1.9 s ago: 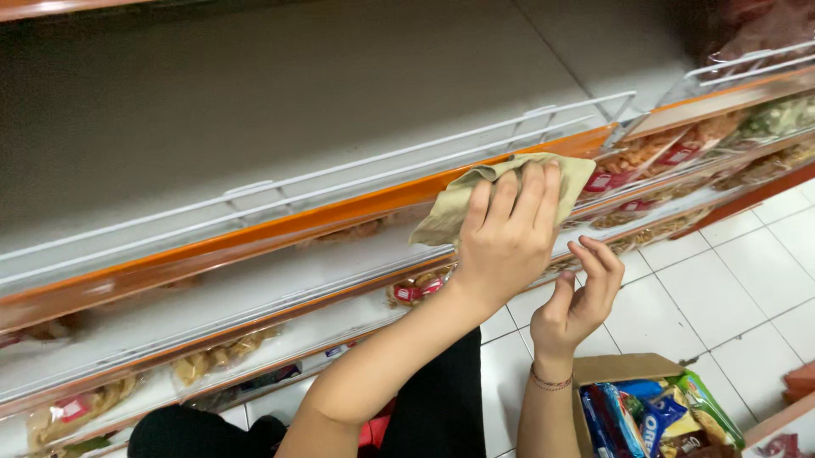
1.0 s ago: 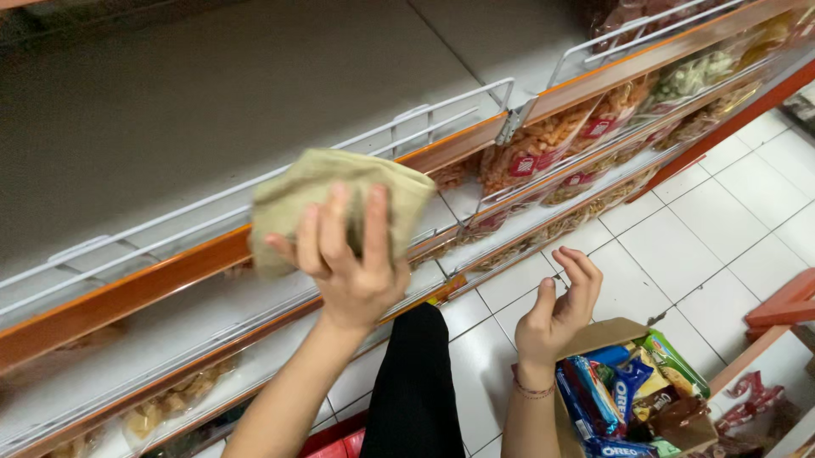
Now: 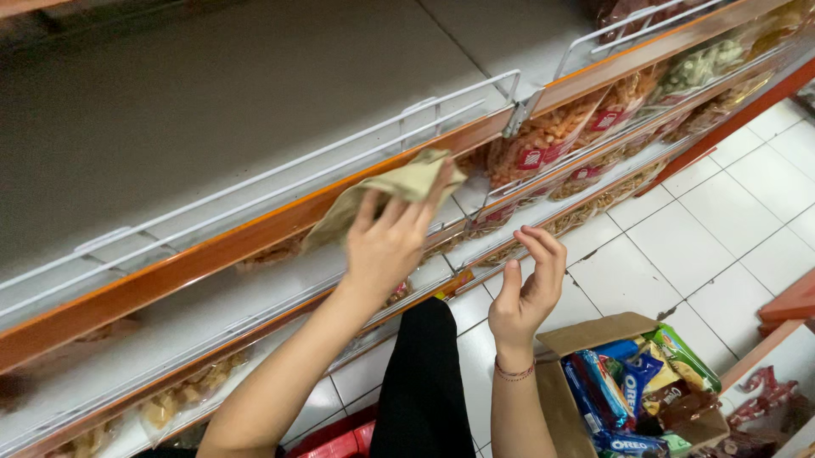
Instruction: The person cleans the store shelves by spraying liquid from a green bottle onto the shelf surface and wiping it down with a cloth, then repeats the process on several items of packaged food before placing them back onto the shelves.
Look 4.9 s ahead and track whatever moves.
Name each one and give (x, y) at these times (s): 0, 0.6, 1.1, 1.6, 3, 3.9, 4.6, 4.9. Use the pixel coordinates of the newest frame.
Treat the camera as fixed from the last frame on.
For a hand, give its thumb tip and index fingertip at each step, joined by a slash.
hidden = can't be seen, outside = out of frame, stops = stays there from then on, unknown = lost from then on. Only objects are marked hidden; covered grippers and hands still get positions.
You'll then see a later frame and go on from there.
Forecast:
pale green cloth: (382, 195) (459, 164) (211, 270) (279, 216) outside outside outside outside
left hand: (410, 209)/(441, 166) (479, 182)/(512, 134) (251, 267)/(237, 232) (308, 225)/(327, 182) outside outside outside outside
right hand: (511, 255)/(517, 234) (507, 269)/(514, 247) (447, 272)/(447, 248) (362, 286)/(355, 262) (67, 402)/(41, 384) outside outside outside

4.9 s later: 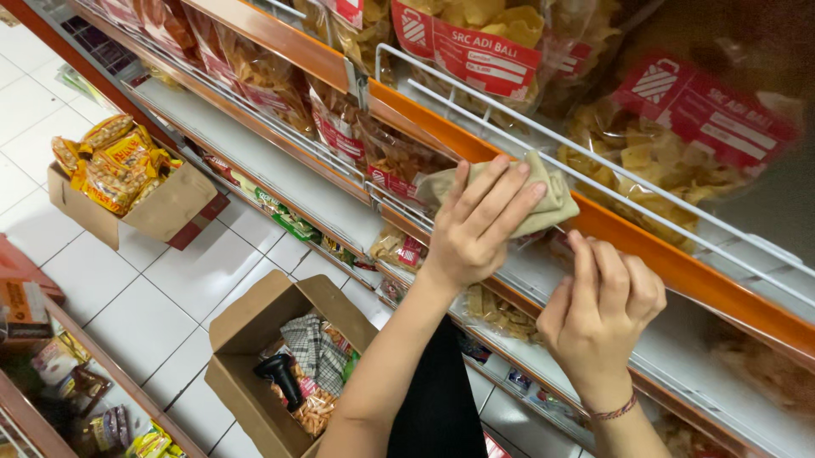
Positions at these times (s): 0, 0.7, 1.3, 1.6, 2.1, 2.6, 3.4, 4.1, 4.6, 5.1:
pale green cloth: (516, 197) (444, 148) (510, 219) (516, 235) (465, 250) (432, 225) (456, 227) (502, 269) (578, 328) (623, 364)
left hand: (503, 210)/(538, 183) (453, 192)/(427, 140) (493, 236)/(511, 196) (495, 258)/(521, 220) (494, 262)/(458, 239) (447, 236)/(422, 224) (466, 240)/(459, 213) (508, 282)/(511, 261) (574, 332)/(599, 333) (622, 373)/(656, 381)
right hand: (571, 279)/(578, 235) (577, 268)/(601, 227) (565, 270)/(593, 219) (566, 307)/(584, 274) (553, 342)/(561, 306) (551, 338)/(559, 297) (561, 346)/(567, 306) (625, 392)/(648, 363) (642, 411)/(664, 383) (678, 443)/(706, 418)

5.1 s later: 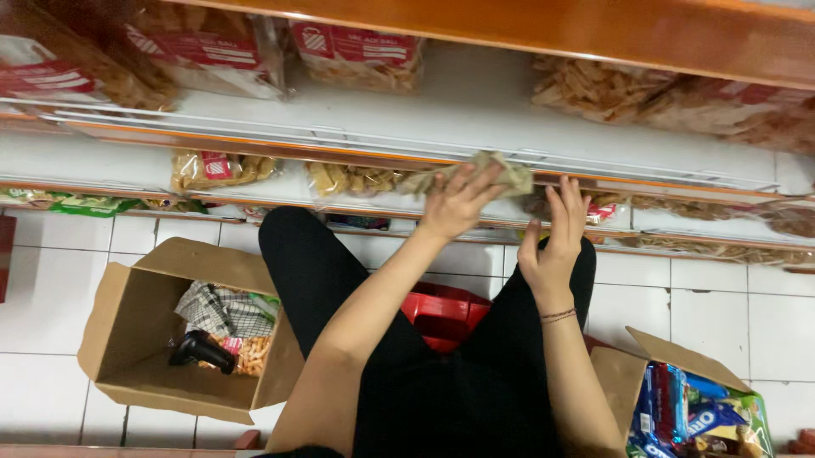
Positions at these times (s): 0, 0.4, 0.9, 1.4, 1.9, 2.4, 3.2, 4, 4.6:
pale green cloth: (478, 177) (426, 183) (545, 177) (459, 168) (626, 189) (529, 191) (706, 213) (633, 182) (636, 212)
left hand: (481, 186)/(509, 175) (444, 192)/(453, 181) (543, 188)/(575, 173) (471, 174)/(469, 156) (653, 201)/(683, 184) (530, 197)/(543, 189) (719, 229)/(761, 218) (591, 224)/(640, 190) (642, 232)/(660, 199)
right hand: (538, 221)/(548, 187) (562, 225)/(579, 193) (580, 221)/(603, 190) (611, 241)/(636, 212) (650, 259)/(681, 235) (666, 265)/(697, 244) (688, 287)/(716, 268) (641, 232)/(658, 204) (673, 252)/(704, 225)

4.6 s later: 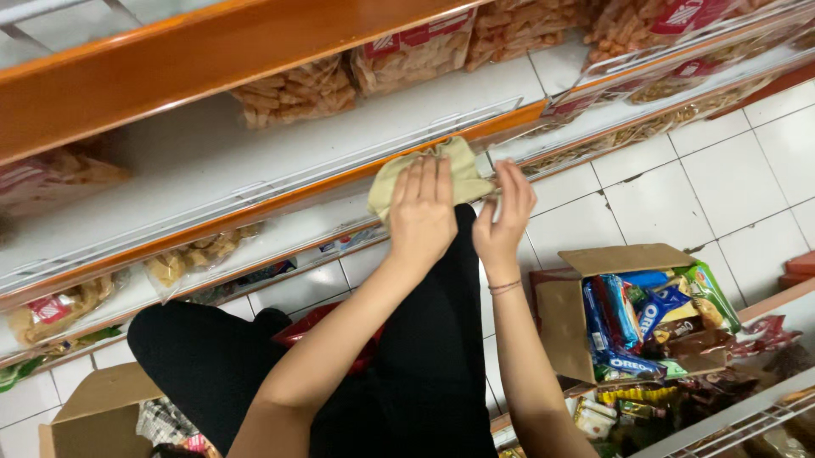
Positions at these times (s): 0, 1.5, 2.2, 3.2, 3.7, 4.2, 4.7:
pale green cloth: (427, 178) (98, 313) outside outside (301, 222) (303, 221) (450, 158)
left hand: (444, 194)/(440, 156) (134, 312)/(117, 279) outside outside (315, 231)/(324, 204) (312, 225)/(326, 197) (476, 164)/(501, 131)
right hand: (493, 197)/(499, 161) (270, 261)/(239, 247) (81, 344)/(25, 346) (127, 295)/(81, 289) (334, 238)/(317, 216) (478, 228)/(478, 203) (527, 224)/(531, 201)

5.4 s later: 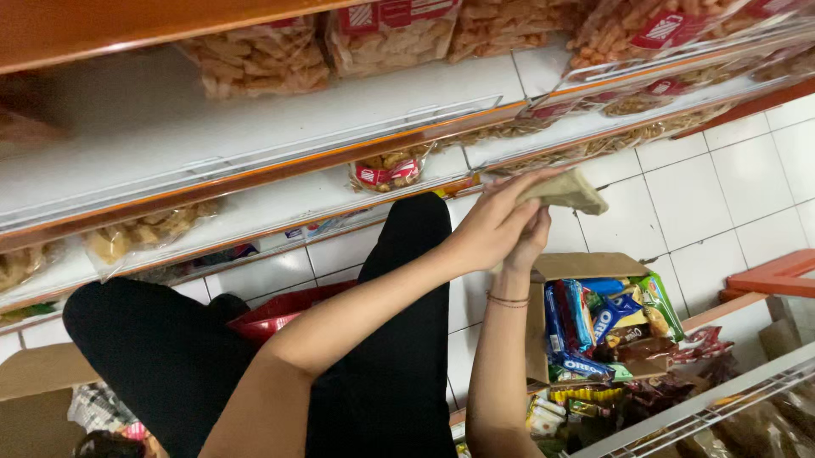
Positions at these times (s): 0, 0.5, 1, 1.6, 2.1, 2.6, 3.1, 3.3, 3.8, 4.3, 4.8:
pale green cloth: (560, 190) (274, 255) (77, 393) (89, 401) stops
black and white checkered cloth: (102, 407) (102, 407) (102, 407) (102, 407) (122, 417) outside outside outside outside outside (182, 120)
green spray bottle: (132, 390) (132, 390) (132, 390) (90, 425) (126, 424) stops
left hand: (532, 203)/(548, 170) (226, 288)/(213, 236) (13, 451)/outside outside (97, 448)/(114, 454) outside outside outside outside outside (71, 193)/(88, 169)
right hand: (545, 205)/(517, 177) (277, 270)/(274, 224) (65, 406)/(52, 377) outside outside outside outside outside outside outside (168, 188)/(120, 121)

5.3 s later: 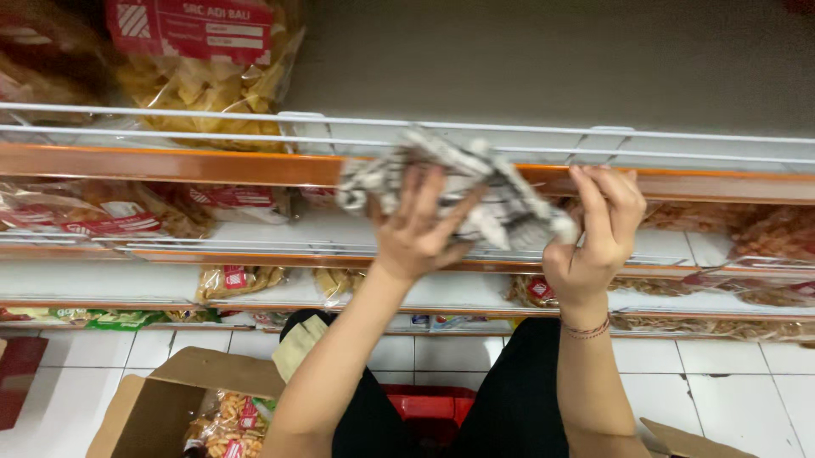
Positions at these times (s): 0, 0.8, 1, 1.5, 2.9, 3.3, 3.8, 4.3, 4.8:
black and white checkered cloth: (452, 188) (564, 193) (690, 199) outside outside outside (791, 208) outside (489, 181)
left hand: (484, 233)/(478, 187) (566, 220)/(584, 210) (681, 229)/(696, 206) outside outside outside (779, 241)/(780, 178) outside (532, 179)/(474, 159)
right hand: (575, 213)/(574, 172) (728, 280)/(771, 252) (758, 287)/(806, 262) outside outside outside outside outside (744, 281)/(760, 265)

